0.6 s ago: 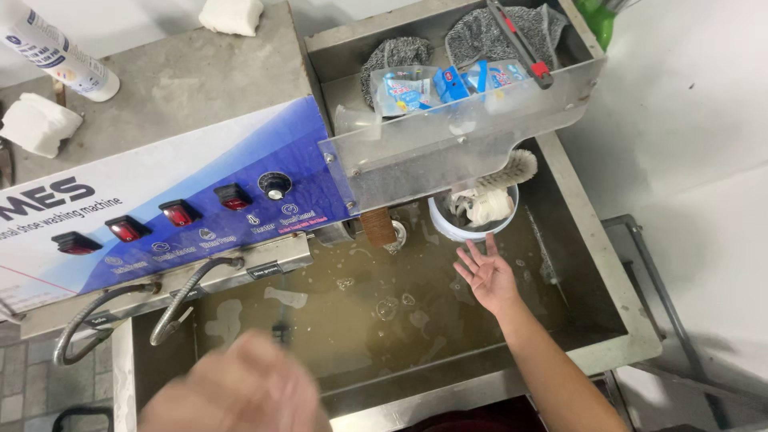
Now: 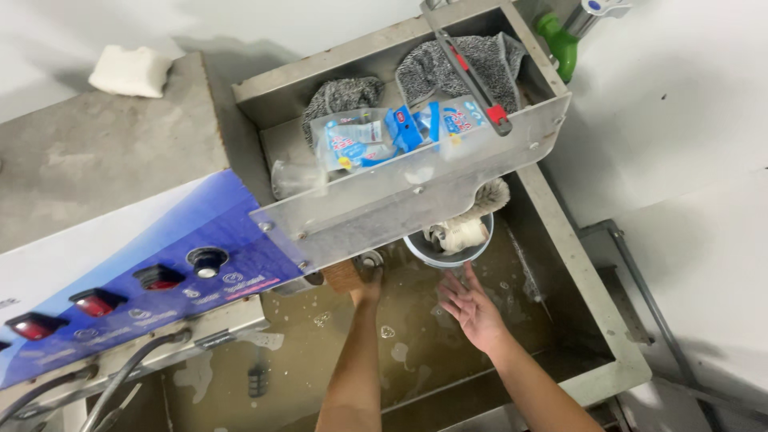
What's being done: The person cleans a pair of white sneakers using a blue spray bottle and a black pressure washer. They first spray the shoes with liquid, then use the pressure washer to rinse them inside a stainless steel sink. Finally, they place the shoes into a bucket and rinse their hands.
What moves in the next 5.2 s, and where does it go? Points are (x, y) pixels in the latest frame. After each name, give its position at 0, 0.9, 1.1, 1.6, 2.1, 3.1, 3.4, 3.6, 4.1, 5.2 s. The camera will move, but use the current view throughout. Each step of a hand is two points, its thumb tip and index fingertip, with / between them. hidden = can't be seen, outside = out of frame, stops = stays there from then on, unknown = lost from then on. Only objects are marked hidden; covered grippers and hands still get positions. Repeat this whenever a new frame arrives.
round metal drain plug: (371, 259) (371, 259) (371, 259) hidden hidden hidden hidden hidden (411, 350) hidden
left hand: (377, 262)/(364, 262) (426, 240)/(413, 231) (413, 241)/(394, 232) (389, 298)/(381, 278) (376, 339)/(349, 320) (380, 329)/(356, 312) (388, 323)/(353, 309) (403, 336)/(377, 307) (394, 350)/(393, 335) outside
right hand: (463, 294)/(466, 262) (476, 267)/(487, 245) (474, 271)/(483, 249) (467, 307)/(466, 296) (461, 327)/(460, 314) (475, 349)/(478, 327) (481, 366)/(481, 339) (498, 407)/(500, 381) outside outside

